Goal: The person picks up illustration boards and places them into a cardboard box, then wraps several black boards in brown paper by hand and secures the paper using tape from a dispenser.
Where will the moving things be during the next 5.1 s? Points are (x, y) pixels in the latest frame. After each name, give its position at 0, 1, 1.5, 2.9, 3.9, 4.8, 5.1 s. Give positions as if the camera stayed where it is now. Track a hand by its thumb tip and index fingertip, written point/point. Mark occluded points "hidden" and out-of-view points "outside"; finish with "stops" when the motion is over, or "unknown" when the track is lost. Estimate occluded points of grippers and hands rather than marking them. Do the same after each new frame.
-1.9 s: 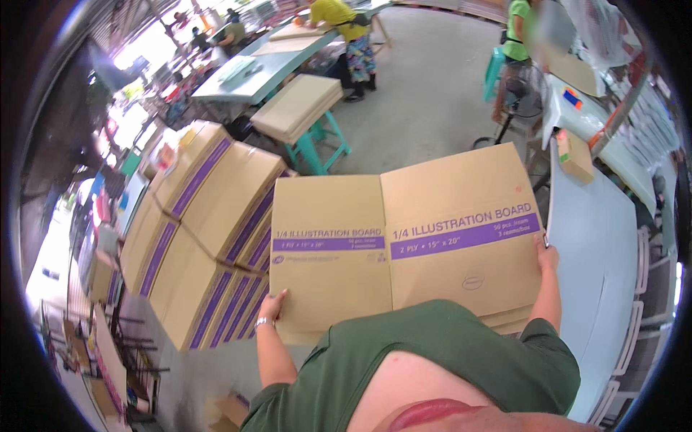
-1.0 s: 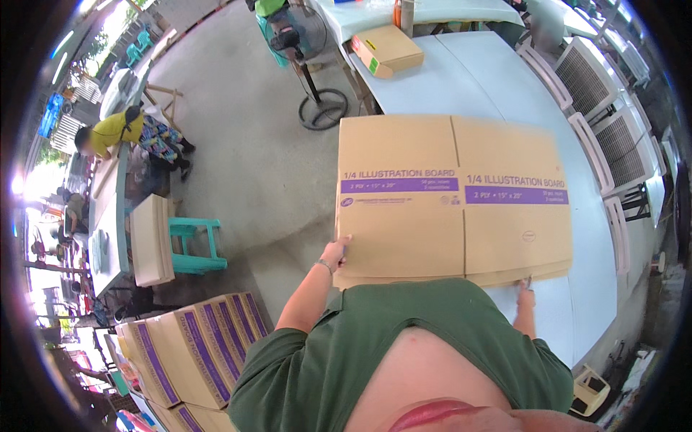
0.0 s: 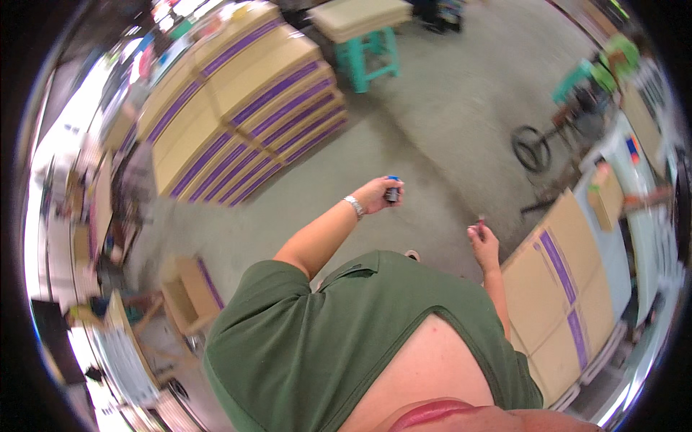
small blue and black stamp: (391, 190) (140, 271) (106, 235) (143, 91) hidden (142, 93) (142, 93)
thin pen-like tool: (480, 227) (147, 263) (109, 237) (169, 84) hidden hidden hidden
left hand: (404, 182)/(403, 186) (162, 268)/(155, 263) (131, 264)/(129, 269) (122, 186)/(123, 188) (127, 156)/(128, 159) (148, 123)/(150, 121) (147, 126)/(150, 125)
right hand: (479, 229)/(479, 230) (148, 272)/(147, 264) (112, 237)/(111, 233) (166, 89)/(171, 84) (158, 89)/(160, 88) (123, 124)/(125, 125) (130, 129)/(131, 129)

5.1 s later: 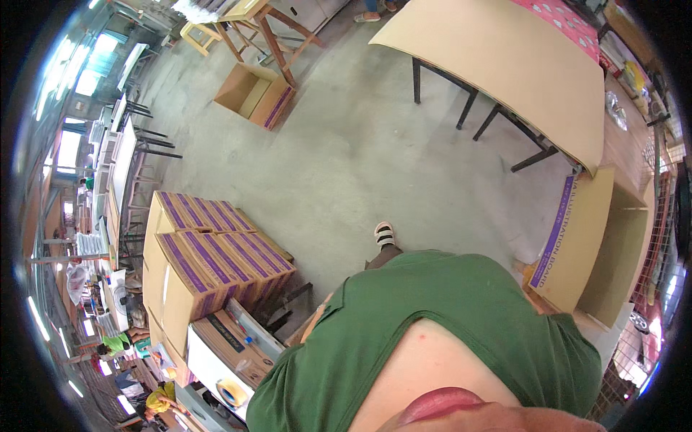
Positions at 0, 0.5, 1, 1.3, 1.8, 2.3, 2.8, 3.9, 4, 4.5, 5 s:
open cardboard box with purple stripe: (590, 243) (590, 243) (599, 261) (596, 257) (580, 260) (477, 248) (477, 385) outside outside outside outside
left hand: (345, 289)/(345, 291) (309, 199)/(310, 202) (402, 158)/(398, 161) (405, 150)/(401, 153) (379, 123)/(377, 126) (389, 126)/(387, 127) (438, 179)/(437, 177) (376, 198)/(372, 196) (373, 192)/(370, 189) (429, 234)/(429, 226) outside
right hand: (493, 278)/(496, 277) (533, 229)/(544, 225) (578, 283)/(587, 292) (572, 283)/(572, 293) (587, 295)/(586, 309) (455, 288)/(464, 299) outside outside outside (416, 407)/(416, 408) (423, 413)/(418, 410)

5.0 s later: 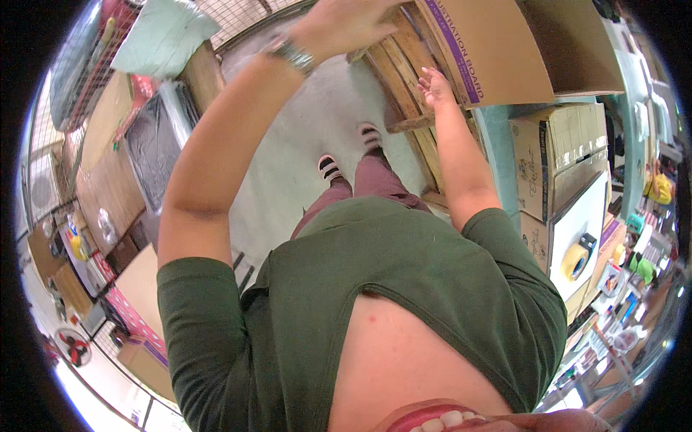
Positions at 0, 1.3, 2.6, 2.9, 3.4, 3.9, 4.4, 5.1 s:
open cardboard box with purple stripe: (519, 52) (475, 66) (537, 55) (499, 32) stops
blue tape dispenser with yellowish tape roll: (577, 258) (577, 258) (577, 258) (580, 251) (480, 239) (320, 216) (211, 199) (161, 300)
left hand: (390, 29)/(406, 1) (491, 16)/(498, 11) (504, 35)/(511, 37) (444, 39)/(455, 8) (320, 307)/(318, 305) (309, 277)/(309, 273) (308, 321)/(308, 317) (170, 333)/(170, 329)
right hand: (422, 66)/(426, 65) (414, 51)/(416, 47) (642, 194)/(640, 199) (595, 241)/(593, 245) (565, 195)/(572, 195) (367, 213)/(370, 202) (219, 210)/(214, 195) (159, 279)/(156, 273)

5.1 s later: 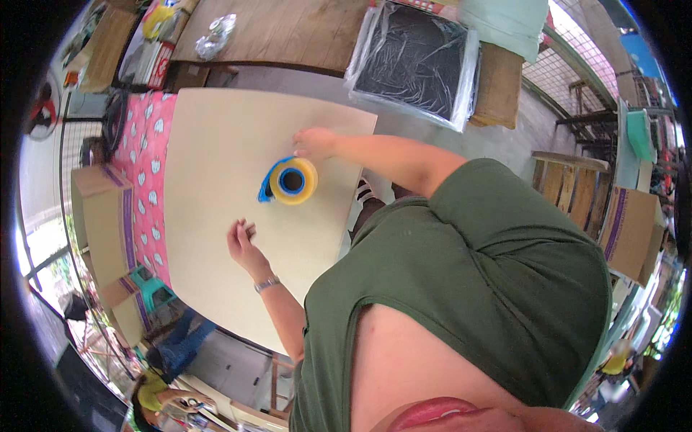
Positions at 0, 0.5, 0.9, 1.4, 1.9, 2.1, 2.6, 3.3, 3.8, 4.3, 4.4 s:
bundle of black boards in clear plastic: (414, 63) (414, 63) (410, 70) (414, 70) (423, 95) (427, 93) (418, 72) (257, 205) (233, 318) (213, 337) (220, 329)
left hand: (241, 227)/(242, 220) (351, 87)/(348, 90) (347, 103)/(339, 105) (371, 97)/(355, 105) (381, 95)/(377, 111) (391, 93)/(378, 105) (388, 57)/(377, 73) (286, 272)/(287, 264) (275, 296)/(274, 290) (239, 348)/(197, 348) (237, 344)/(195, 345)
right hand: (302, 150)/(300, 138) (468, 114)/(471, 117) (452, 116)/(458, 129) (447, 111)/(455, 125) (469, 123)/(464, 143) (469, 122)/(466, 140) (490, 82)/(490, 96) (306, 147)/(301, 116) (224, 314)/(204, 307) (177, 350)/(152, 338) (184, 336)/(163, 322)

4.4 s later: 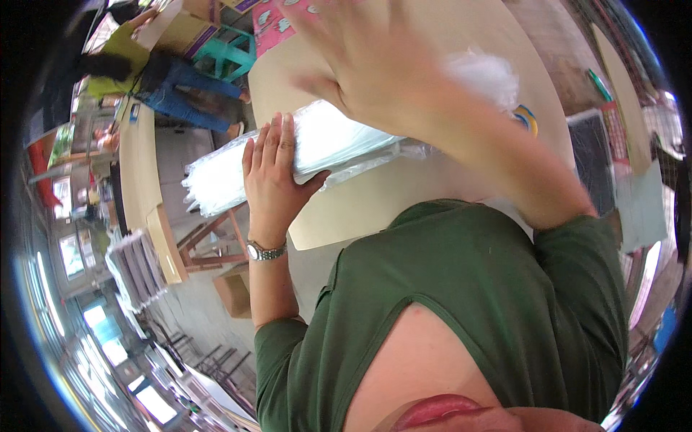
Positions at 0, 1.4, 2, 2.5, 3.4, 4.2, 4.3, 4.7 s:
bundle of black boards in clear plastic: (341, 138) (232, 194) (361, 143) (358, 97) (376, 97) (385, 114) (384, 115) (379, 119)
left hand: (321, 173)/(289, 116) (244, 210)/(222, 201) (240, 207)/(228, 181) (209, 196)/(211, 162) (344, 154)/(337, 172) (338, 136)/(336, 158) stops
right hand: (337, 88)/(338, 42) (157, 229)/(164, 115) (468, 64)/outside (432, 60)/(459, 3) (433, 110)/(456, 128) (432, 100)/(454, 116) stops

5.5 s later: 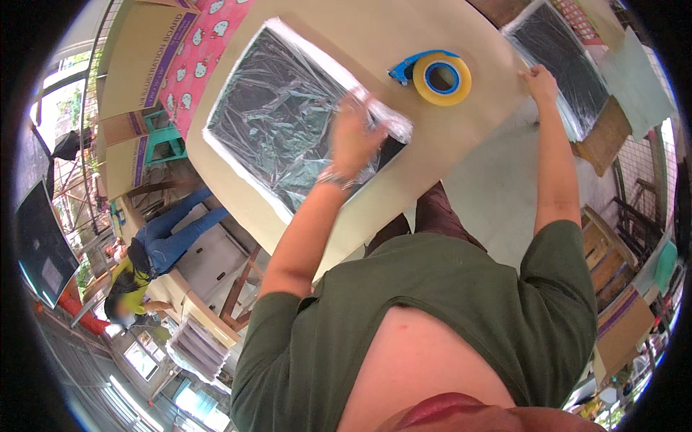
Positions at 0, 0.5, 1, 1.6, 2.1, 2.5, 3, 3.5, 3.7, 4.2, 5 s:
blue tape dispenser with yellowish tape roll: (438, 77) (422, 30) (448, 73) (457, 69) stops
bundle of black boards in clear plastic: (303, 121) (303, 121) (303, 121) (282, 180) (272, 179) (272, 179) (272, 179) hidden hidden hidden hidden
large sheet of brown wrapping paper: (351, 119) (328, 112) (307, 144) (328, 159) (312, 168) (300, 175) (308, 160) (314, 155) (323, 158) stops
left hand: (385, 126)/(373, 99) (453, 70)/(431, 46) (444, 103)/(447, 78) (272, 166)/(273, 174) (260, 202)/(257, 205) (258, 248)/(254, 250) (270, 214)/(272, 215) (266, 164)/(266, 159) (240, 168)/(240, 170) (242, 171)/(251, 165) (266, 157)/(245, 172)
right hand: (525, 71)/(535, 67) (477, 100)/(477, 99) (336, 238)/(334, 233) (329, 68)/(331, 48) unknown

